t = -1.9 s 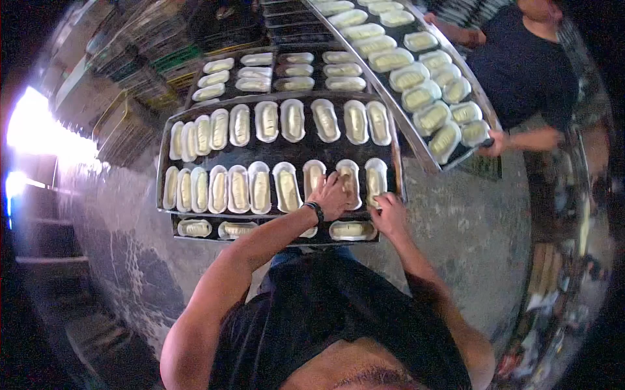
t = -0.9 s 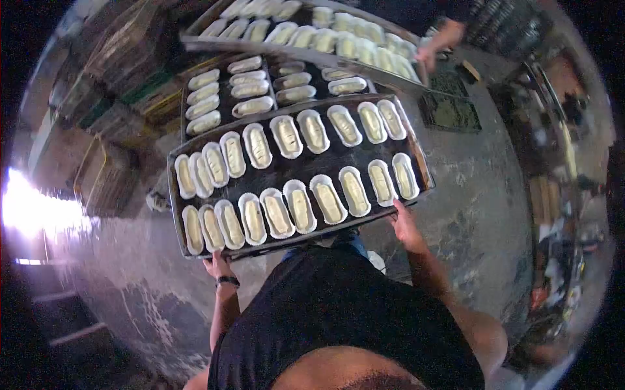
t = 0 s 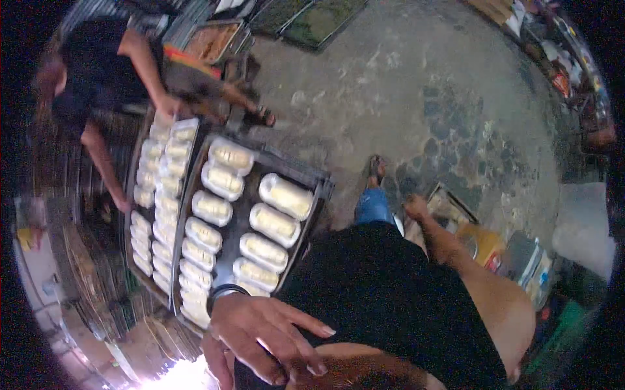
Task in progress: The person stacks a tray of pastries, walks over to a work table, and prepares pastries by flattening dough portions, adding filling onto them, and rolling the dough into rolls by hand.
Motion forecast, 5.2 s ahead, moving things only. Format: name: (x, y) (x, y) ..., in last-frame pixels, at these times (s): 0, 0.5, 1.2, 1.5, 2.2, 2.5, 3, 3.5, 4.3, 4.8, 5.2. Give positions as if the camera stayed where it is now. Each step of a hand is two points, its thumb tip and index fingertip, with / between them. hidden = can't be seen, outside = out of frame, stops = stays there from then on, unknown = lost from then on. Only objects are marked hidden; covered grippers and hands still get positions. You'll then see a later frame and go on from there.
left hand: outside/(274, 378) outside outside outside outside outside outside outside outside unknown
right hand: (402, 204)/(405, 197) (465, 122)/(467, 125) (437, 58)/(442, 64) (443, 97)/(445, 104) outside outside/(451, 2) outside outside unknown

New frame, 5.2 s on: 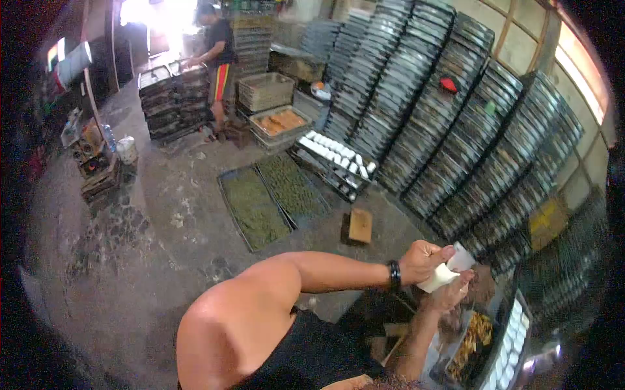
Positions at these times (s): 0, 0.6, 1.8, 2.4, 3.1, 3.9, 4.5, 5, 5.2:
pale dough portion: (441, 277) (414, 268) (361, 299) outside outside stops
dab of chocolate filling: hidden hidden hidden hidden hidden (452, 326) (435, 389) (436, 386) (437, 385)
left hand: (453, 248)/(437, 271) (417, 254)/(406, 262) (362, 262)/(349, 279) (384, 334)/(376, 345) outside (369, 278)/(371, 278) (402, 378)/(408, 380) outside (429, 347)/(434, 345)
right hand: (467, 273)/(453, 268) (433, 258)/(416, 263) (399, 292)/(382, 301) outside outside (447, 332)/(448, 328) outside (465, 378)/(476, 382) (452, 381)/(461, 387)

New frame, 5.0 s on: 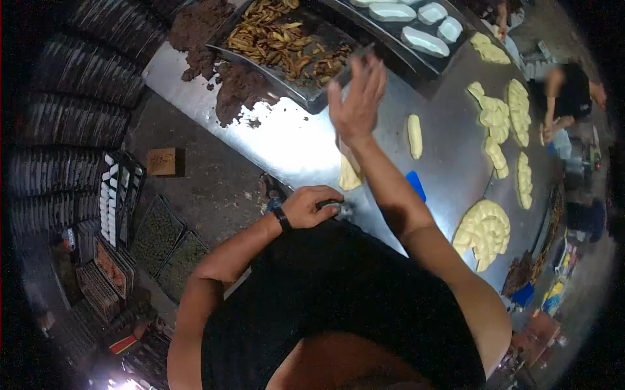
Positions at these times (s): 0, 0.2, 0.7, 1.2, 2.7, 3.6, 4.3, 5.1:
pale dough portion: (350, 170) (350, 170) (350, 170) (350, 170) (349, 171) (340, 200) (361, 156) (415, 137)
left hand: (333, 210)/(340, 202) (258, 153)/(257, 140) (231, 108)/(216, 90) (232, 108)/(221, 92) (350, 182)/(346, 158) (283, 213)/(286, 207) (295, 177)/(298, 176) (399, 204)/(398, 205)
right hand: (333, 85)/(354, 60) (338, 88)/(357, 68) (299, 30)/(293, 20) (319, 26)/(322, 21) (362, 172)/(355, 160) (336, 203)/(341, 183) (361, 173)/(374, 154) (452, 270)/(454, 275)

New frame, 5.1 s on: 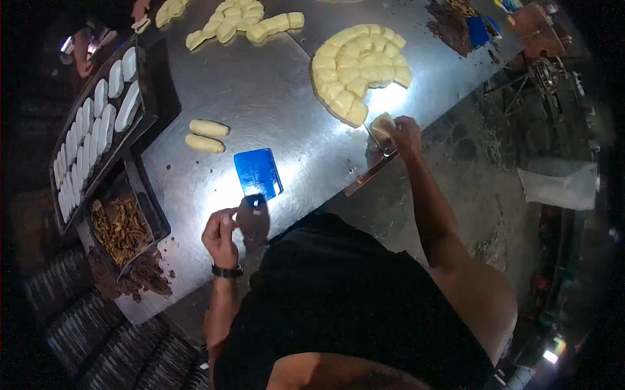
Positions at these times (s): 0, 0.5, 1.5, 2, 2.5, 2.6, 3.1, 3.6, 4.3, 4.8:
pale dough portion: (383, 128) (169, 248) (187, 254) (214, 247) (207, 240) (205, 238) (199, 231) (197, 243) (197, 243) (203, 235)
dab of chocolate filling: hidden hidden hidden hidden hidden (160, 272) (183, 231) (183, 234) (182, 239) hidden
cooked banana slice: hidden hidden hidden hidden hidden hidden hidden hidden (134, 217) (185, 219)
left hand: (226, 216)/(233, 212) (136, 251)/(159, 238) (171, 258)/(170, 245) (210, 242)/(199, 227) (200, 249)/(207, 229) (229, 252)/(217, 231) (252, 274)/(242, 252) (173, 268)/(169, 267) (175, 269)/(167, 267) (183, 234)/(176, 229)
right hand: (386, 125)/(395, 125) (169, 235)/(172, 227) (212, 271)/(202, 252) (169, 274)/(166, 269) (163, 269)/(164, 266) (163, 268)/(163, 264) (199, 230)/(191, 229) (154, 229)/(139, 208) (133, 214)/(127, 209) (189, 218)/(181, 218)

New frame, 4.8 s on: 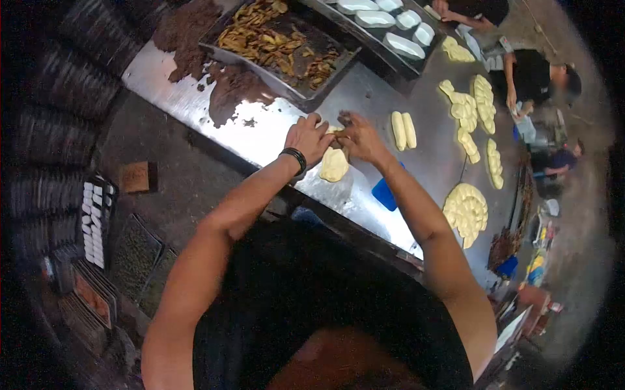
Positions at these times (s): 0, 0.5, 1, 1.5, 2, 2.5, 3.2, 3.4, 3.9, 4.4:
pale dough portion: (334, 158) (335, 162) (336, 171) (320, 181) (354, 162) (447, 107) (398, 130) stops
pale dough portion: hidden hidden hidden hidden hidden hidden hidden hidden (455, 135) (444, 115)
left hand: (327, 136)/(326, 125) (326, 176)/(329, 167) (329, 189)/(329, 170) (320, 222)/(318, 212) (293, 215)/(298, 209) (294, 178)/(301, 145) (273, 117)/(258, 98) (288, 122)/(278, 107) (328, 157)/(329, 156) (382, 120)/(379, 114)
right hand: (342, 138)/(339, 128) (348, 176)/(343, 166) (347, 192)/(341, 170) (320, 167)/(324, 158) (314, 147)/(331, 122) (449, 121)/(465, 116) (456, 109)/(457, 105) (473, 117)/(472, 113) (458, 120)/(454, 130) (437, 120)/(441, 108)

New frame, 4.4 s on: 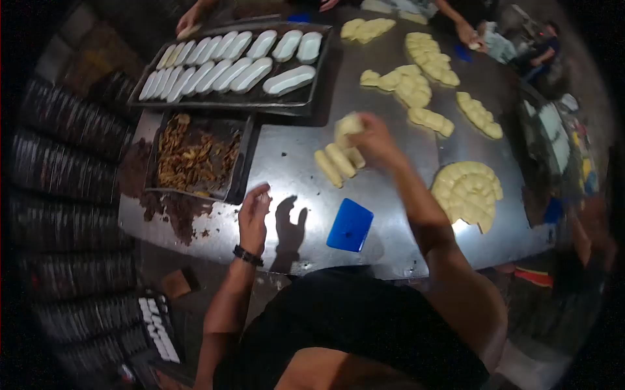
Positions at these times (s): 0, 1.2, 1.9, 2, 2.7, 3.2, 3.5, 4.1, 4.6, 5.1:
pale dough portion: (349, 129) hidden (267, 214) (288, 246) (269, 231) (271, 235) stops
dab of chocolate filling: hidden hidden hidden hidden (223, 212) (263, 222) stops
cooked banana slice: hidden hidden hidden hidden hidden hidden hidden hidden (231, 138) (254, 219)
left hand: (263, 196)/(267, 187) (186, 253)/(204, 251) (276, 239)/(272, 215) (278, 238)/(273, 215) (287, 279)/(283, 250) (247, 264)/(246, 257) (216, 233)/(214, 232) (216, 239)/(209, 232) (218, 242)/(213, 233) (222, 239)/(217, 233)
right hand: (345, 139)/(349, 120) (145, 256)/(154, 226) (242, 258)/(242, 250) (208, 232)/(200, 228) (227, 212)/(222, 204) (233, 188)/(227, 167) (227, 202)/(227, 182) (245, 146)/(225, 138) (231, 140)/(230, 134) (260, 216)/(255, 213)

